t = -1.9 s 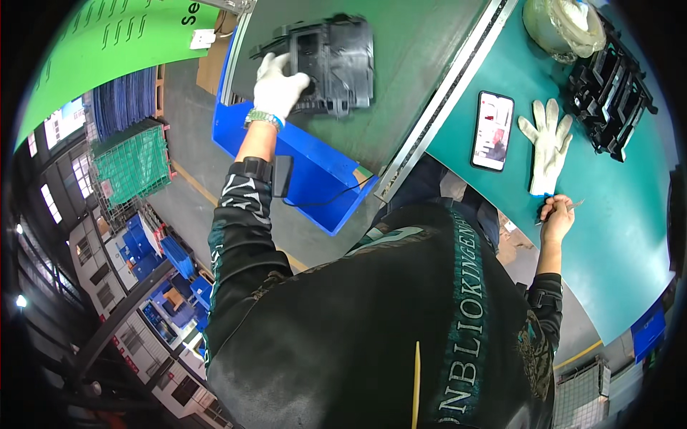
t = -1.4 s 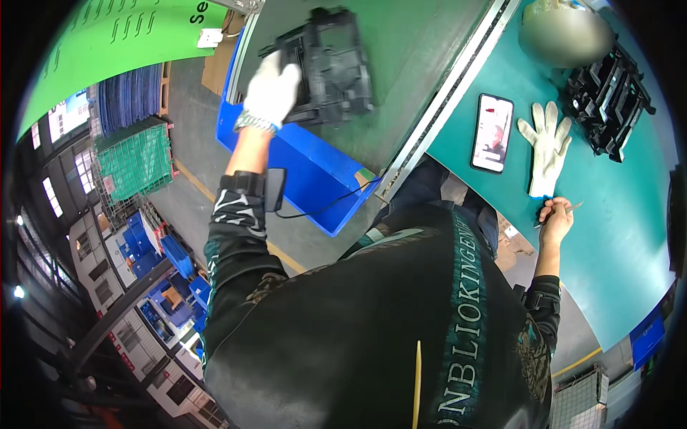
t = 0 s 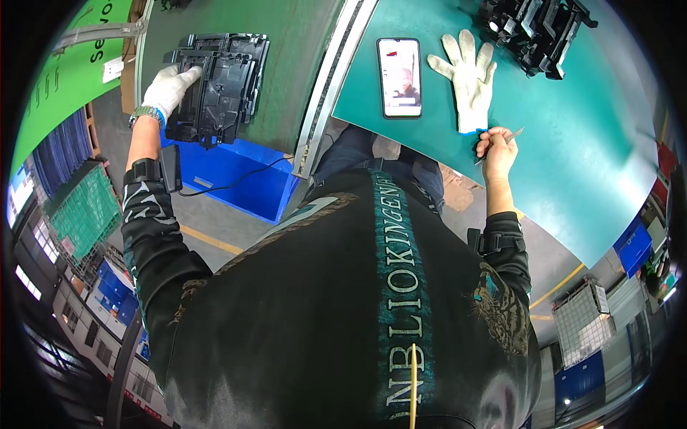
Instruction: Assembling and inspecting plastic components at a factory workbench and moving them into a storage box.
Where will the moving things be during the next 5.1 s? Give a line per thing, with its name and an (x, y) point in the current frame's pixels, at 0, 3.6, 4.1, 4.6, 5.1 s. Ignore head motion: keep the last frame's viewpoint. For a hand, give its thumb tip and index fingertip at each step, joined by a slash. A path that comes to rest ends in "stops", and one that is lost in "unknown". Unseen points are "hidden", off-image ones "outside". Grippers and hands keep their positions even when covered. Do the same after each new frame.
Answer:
black molded plastic frame: (218, 88) (226, 111) (226, 114) (233, 112) (271, 140)
left hand: (197, 70)/(189, 75) (207, 99)/(202, 94) (204, 103)/(198, 97) (209, 105)/(201, 98) (239, 145)/(229, 130)

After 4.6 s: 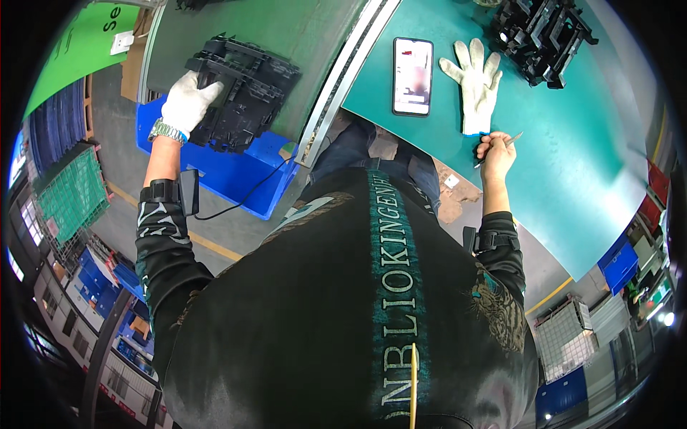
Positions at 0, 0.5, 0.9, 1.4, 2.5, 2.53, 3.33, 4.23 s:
black molded plastic frame: (242, 94) (280, 122) (342, 165) (407, 177) (445, 215) (445, 215) (420, 186) (419, 196)
slim metal utility knife: (499, 149) (495, 145) (493, 139) (504, 173) (498, 188) (499, 189) (494, 172) (475, 169)
left hand: (219, 84)/(210, 76) (249, 122)/(239, 108) (306, 172)/(295, 153) (360, 187)/(365, 164) (400, 195)/(416, 173) (401, 195)/(417, 173) (379, 182)/(380, 158) (381, 197)/(379, 170)
right hand: (494, 137)/(492, 133) (490, 131)/(487, 129) (484, 131)/(480, 129) (505, 151)/(490, 147) (478, 172)/(464, 164) (480, 172)/(466, 164) (492, 172)/(480, 156) (471, 173)/(463, 154)

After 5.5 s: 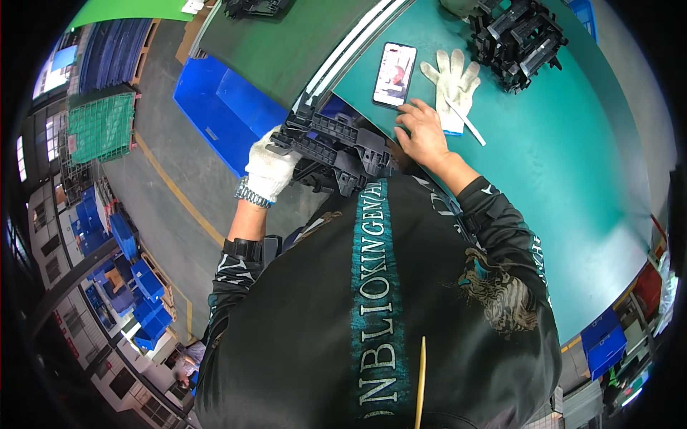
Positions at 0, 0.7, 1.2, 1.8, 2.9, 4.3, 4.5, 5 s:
black molded plastic frame: (333, 152) (284, 81) (473, 29) (580, 131) (527, 74) stops
black molded plastic frame: (255, 8) (255, 8) (255, 8) (255, 8) (255, 8) (249, 22) (250, 25) (250, 30)
left hand: (299, 147)/(297, 129) (263, 76)/(261, 64) outside (585, 132)/(581, 129) (271, 33)/(276, 36) outside (245, 4)/outside (246, 14)/(255, 4)
right hand: (399, 130)/(400, 122) (388, 129)/(392, 123) (444, 77)/(526, 55) (566, 148)/(559, 134) (521, 137)/(527, 137) (432, 219)/(442, 220) (430, 202)/(440, 202) (440, 164)/(452, 155)

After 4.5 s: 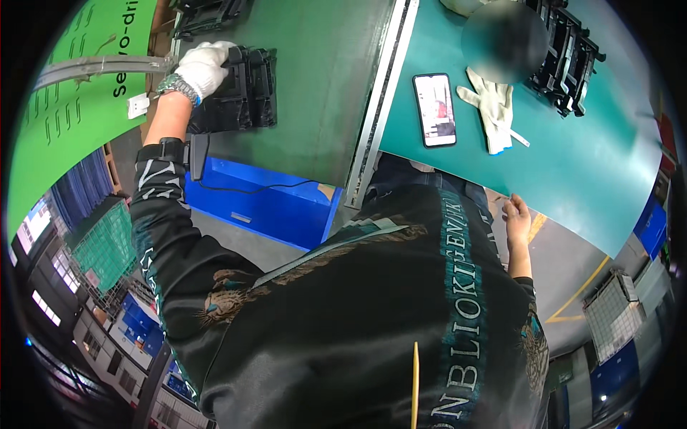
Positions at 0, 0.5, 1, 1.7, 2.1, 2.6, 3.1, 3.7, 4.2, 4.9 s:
black molded plastic frame: (236, 91) (243, 97) (304, 134) (470, 141) (539, 179) (571, 205) (539, 166) (549, 177) stops
slim metal utility knife: (512, 132) (512, 132) (507, 129) (534, 177) (558, 183) (607, 183) (592, 162) (568, 159) (569, 160) (570, 151)
left hand: (216, 69)/(227, 45) (227, 82)/(230, 63) (273, 122)/(260, 104) (447, 115)/(433, 95) (509, 156)/(505, 139) (542, 179)/(543, 157) (521, 148)/(505, 136) (534, 162)/(509, 150) (531, 157)/(524, 147) (525, 156)/(527, 147)
right hand: (507, 201)/(511, 195) (514, 173)/(521, 160) (506, 136)/(508, 121) (524, 173)/(527, 165) (544, 176)/(543, 169) (584, 167)/(577, 154) (572, 149)/(564, 143) (555, 151)/(546, 139) (558, 148)/(548, 138) (556, 145)/(545, 135)

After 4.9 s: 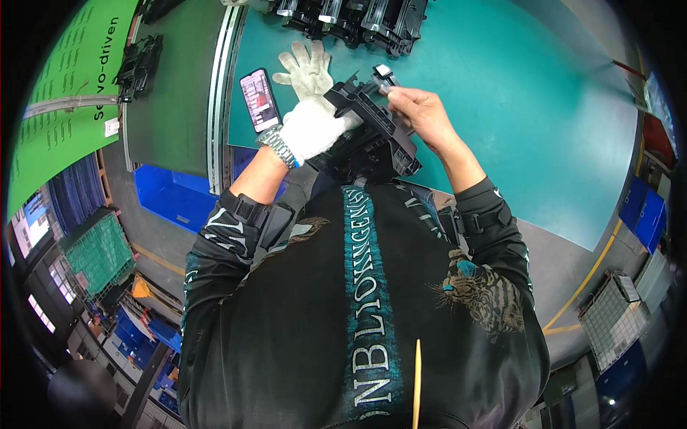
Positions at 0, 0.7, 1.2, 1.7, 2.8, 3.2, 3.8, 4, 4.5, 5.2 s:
black molded plastic frame: (370, 129) (367, 126) (289, 124) (283, 121) (432, 14) (432, 9) (423, 11) (421, 9) (406, 16) (397, 10)
slim metal utility knife: (391, 93) (384, 95) (401, 114) (377, 118) (372, 134) stops
left hand: (351, 123)/(359, 115) (355, 123)/(348, 112) (304, 106)/(299, 102) (288, 112)/(277, 109) outside/(424, 7) (417, 5)/(410, 6) outside outside (369, 11)/(374, 6) (191, 161)/(193, 153)
right hand: (389, 98)/(380, 95) (390, 93)/(381, 94) (409, 121)/(411, 116) (379, 126)/(381, 120) (438, 29)/(450, 33) (427, 16)/(442, 22) (419, 22)/(439, 26) (418, 19)/(443, 22) (414, 28)/(432, 31) (447, 89)/(447, 84)

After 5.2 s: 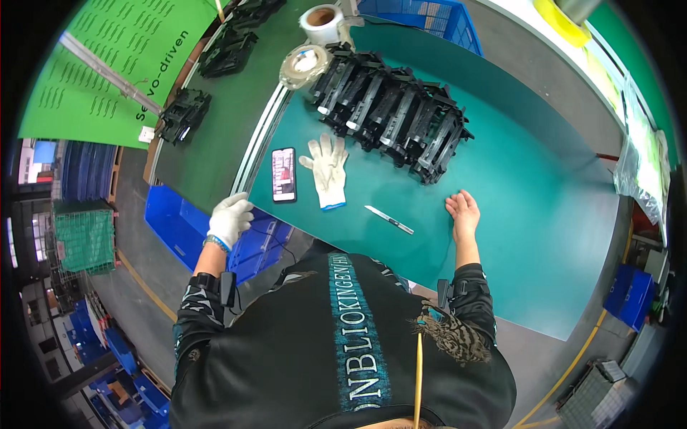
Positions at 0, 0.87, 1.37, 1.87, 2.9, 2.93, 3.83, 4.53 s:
black molded plastic frame: (185, 115) (190, 115) (203, 114) (205, 140) (219, 152) (220, 153) (277, 199) (345, 253)
slim metal utility knife: (390, 220) (390, 220) (390, 220) (390, 220) (390, 220) (390, 220) hidden (411, 221)
left hand: (247, 200)/(247, 194) (162, 123)/(167, 134) (193, 121)/(185, 128) (184, 152)/(189, 143) (193, 159)/(198, 145) (194, 160)/(199, 145) (247, 184)/(259, 169) (318, 251)/(318, 234)
right hand: (460, 194)/(459, 190) (420, 311)/(417, 314) (403, 296)/(406, 295) (402, 279)/(407, 278) (372, 230)/(377, 226) (359, 214)/(367, 208) (292, 154)/(287, 154) (412, 225)/(414, 219)

